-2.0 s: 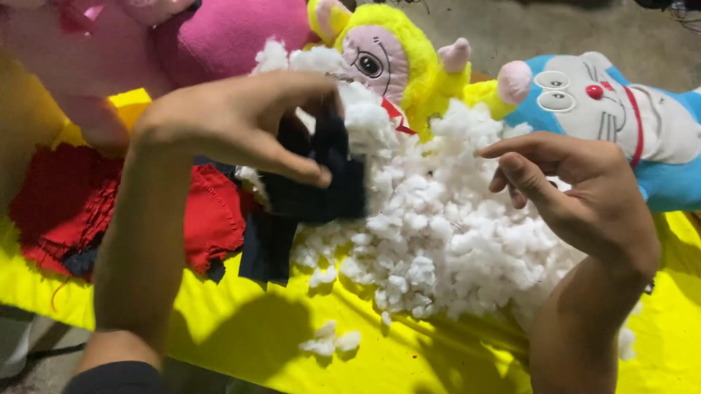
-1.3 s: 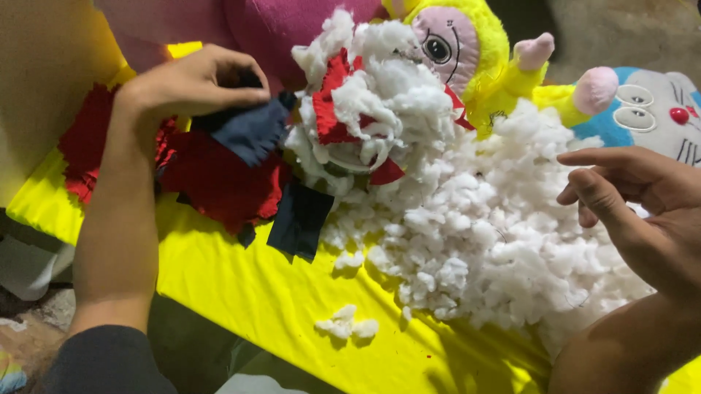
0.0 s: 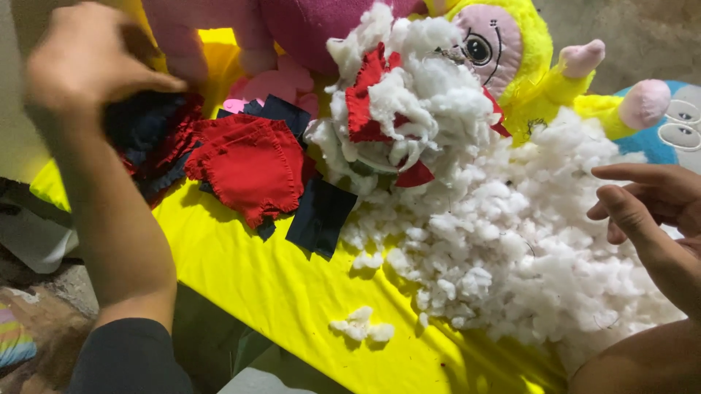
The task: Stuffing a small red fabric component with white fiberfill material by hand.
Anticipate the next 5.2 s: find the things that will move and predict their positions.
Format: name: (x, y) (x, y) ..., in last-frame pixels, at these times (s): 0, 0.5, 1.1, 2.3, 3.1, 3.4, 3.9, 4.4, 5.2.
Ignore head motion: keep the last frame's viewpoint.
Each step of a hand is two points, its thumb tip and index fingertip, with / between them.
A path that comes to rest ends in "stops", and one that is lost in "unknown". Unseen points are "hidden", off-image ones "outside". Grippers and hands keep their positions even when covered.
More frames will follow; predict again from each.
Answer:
red fabric pouch: (250, 164) (250, 164) (252, 171) (564, 169) (596, 192) (607, 179) (576, 180) (577, 190) (627, 167)
left hand: (168, 88)/(144, 62) (255, 166)/(257, 123) (242, 130)/(261, 114) (499, 133)/(581, 92) (565, 204)/(652, 72) (570, 192)/(616, 96) (594, 180)/(591, 106) (620, 162)/(606, 110) (625, 206)/(659, 70)
right hand: (604, 199)/(603, 174) (611, 206)/(613, 177) (598, 213)/(598, 184) (588, 214)/(610, 179) (609, 211)/(654, 159) (635, 191)/outside (581, 226)/(594, 204) (597, 226)/(610, 200) (609, 207)/(639, 195)

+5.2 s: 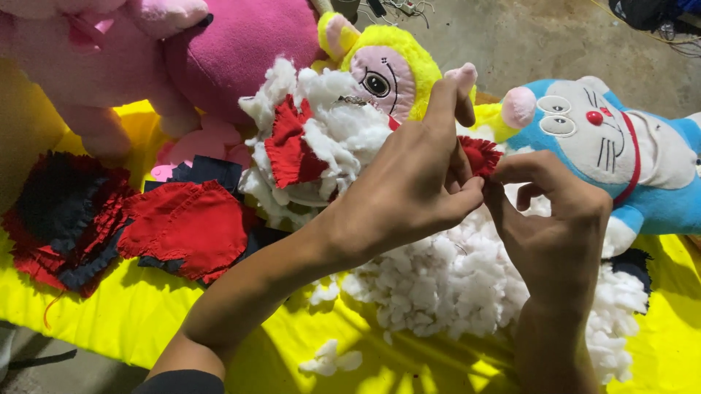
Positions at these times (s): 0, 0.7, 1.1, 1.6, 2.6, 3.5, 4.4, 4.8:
red fabric pouch: (475, 156) (487, 172) (472, 195) (469, 190) (456, 195) (436, 145) (467, 132) (482, 124)
white fiberfill tuft: hidden hidden hidden hidden hidden hidden (517, 178) (514, 163)
left hand: (480, 189)/(468, 78) (446, 255)/(532, 114) (459, 209)/(474, 179) (443, 210)/(455, 198) (454, 219)/(420, 222) (415, 164)/(401, 157) (440, 169)/(457, 147) (495, 180)/(486, 119)
right hand: (484, 189)/(498, 174) (483, 231)/(485, 195) (472, 237)/(481, 214) (481, 215)/(490, 186) (487, 208)/(490, 196) (456, 226)/(454, 193) (525, 213)/(528, 188) (512, 199)/(516, 164)

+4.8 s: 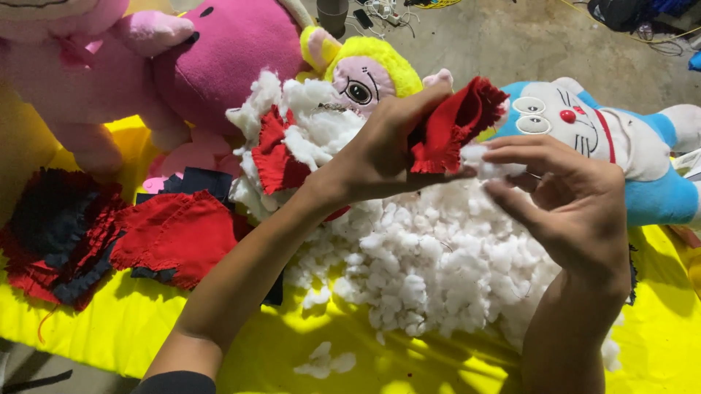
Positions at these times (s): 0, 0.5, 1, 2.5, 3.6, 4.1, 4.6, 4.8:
red fabric pouch: (455, 126) (452, 158) (454, 170) (450, 189) (448, 173) (453, 222) (446, 225) (458, 219)
white fiberfill tuft: (490, 162) (524, 155) (533, 150) (501, 173) (484, 181) (511, 189) (501, 174) (494, 167)
left hand: (470, 178)/(457, 121) (459, 202)/(431, 165) (433, 196)/(438, 176) (413, 195)/(420, 199) (436, 197)/(454, 199) (456, 191)/(495, 157) (455, 184)/(471, 182) (461, 189)/(480, 186)
right hand: (490, 196)/(492, 162) (521, 165)/(541, 126) (532, 160)/(555, 137) (497, 195)/(515, 162) (479, 204)/(482, 166) (503, 204)/(518, 170) (492, 190)/(504, 154) (490, 183)/(503, 163)

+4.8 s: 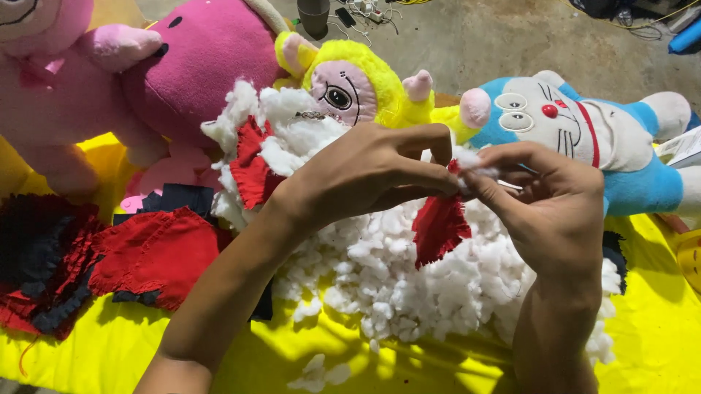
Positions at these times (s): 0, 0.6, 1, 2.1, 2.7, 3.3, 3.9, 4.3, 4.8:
red fabric pouch: (440, 221) (459, 219) (422, 215) (413, 208) (446, 213) (422, 207) (420, 211) (450, 196) (447, 202)
white fiberfill tuft: (473, 166) (477, 171) (457, 185) (463, 178) (457, 187) (452, 196) hidden hidden hidden
left hand: (440, 191)/(459, 188) (439, 173)/(446, 163) (425, 183)/(444, 170) (441, 176)/(443, 167) (433, 184)/(441, 175) (421, 185)/(443, 176) (435, 192)/(435, 186) (447, 221)/(456, 166) (415, 231)/(425, 221)
right hand: (471, 182)/(482, 162) (472, 210)/(483, 177) (478, 228)/(455, 200) (471, 217)/(455, 190) (462, 240)/(461, 194) (456, 227)/(462, 195) (414, 251)/(415, 224) (460, 221)/(469, 204) (455, 231)/(461, 204)

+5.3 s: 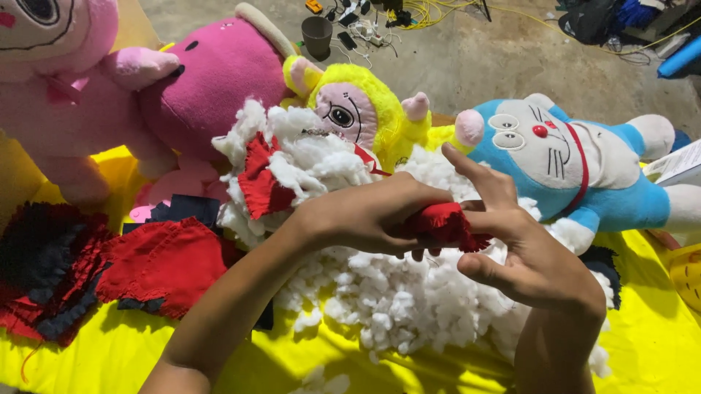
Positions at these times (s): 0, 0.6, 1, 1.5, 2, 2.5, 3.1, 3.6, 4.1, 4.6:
red fabric pouch: (447, 224) (450, 220) (442, 216) (437, 231) (440, 221) (460, 204) (427, 190) (409, 161) (400, 138) (412, 164)
white fiberfill tuft: hidden hidden hidden hidden hidden hidden hidden hidden (506, 159) (494, 168)
left hand: (414, 248)/(438, 236) (425, 250)/(451, 228) (457, 247)/(441, 255) (459, 209)/(434, 246) (453, 190)/(454, 237) (436, 245)/(448, 220) (403, 219)/(426, 193) (390, 192)/(380, 186) (384, 166)/(384, 157) (396, 186)/(393, 172)
right hand: (455, 266)/(434, 248) (449, 268)/(430, 224) (469, 244)/(444, 247) (485, 248)/(414, 215) (435, 258)/(457, 255) (468, 233)/(455, 205) (478, 219)/(484, 208) (425, 205)/(446, 155) (488, 172)/(496, 148) (502, 193)/(482, 154)

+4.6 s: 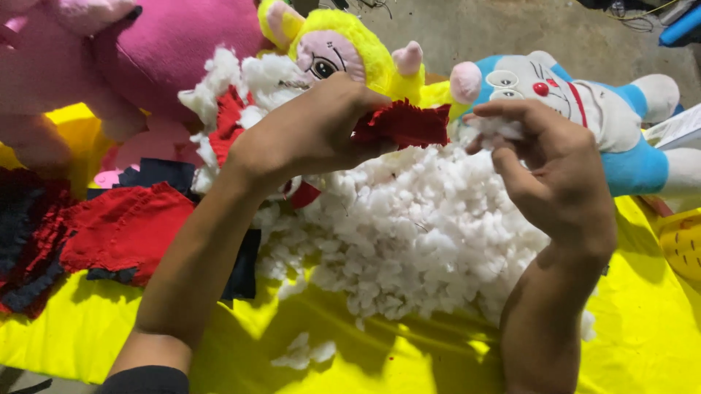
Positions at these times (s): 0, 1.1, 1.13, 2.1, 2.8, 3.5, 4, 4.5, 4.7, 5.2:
red fabric pouch: (405, 124) (431, 135) (429, 137) (428, 138) (423, 132) (421, 131) (418, 128) (416, 130) (413, 134) (415, 140)
white fiberfill tuft: (491, 129) (529, 134) (529, 137) (516, 137) (511, 132) (503, 132) (496, 131) (513, 129) (513, 130) (506, 154)
left hand: (388, 148)/(384, 133) (404, 164)/(407, 146) (402, 165)/(406, 147) (406, 157)/(399, 146) (398, 152)/(400, 138) (395, 155)/(399, 138) (397, 153)/(406, 128) (391, 155)/(403, 133) (392, 156)/(399, 135) (394, 167)/(404, 149)
right hand: (498, 156)/(479, 113) (519, 141)/(530, 118) (519, 141)/(530, 120) (503, 144)/(512, 98) (497, 136)/(511, 86) (493, 136)/(510, 79) (484, 136)/(505, 76) (499, 132)/(522, 74) (491, 138)/(505, 116) (481, 165)/(468, 146)

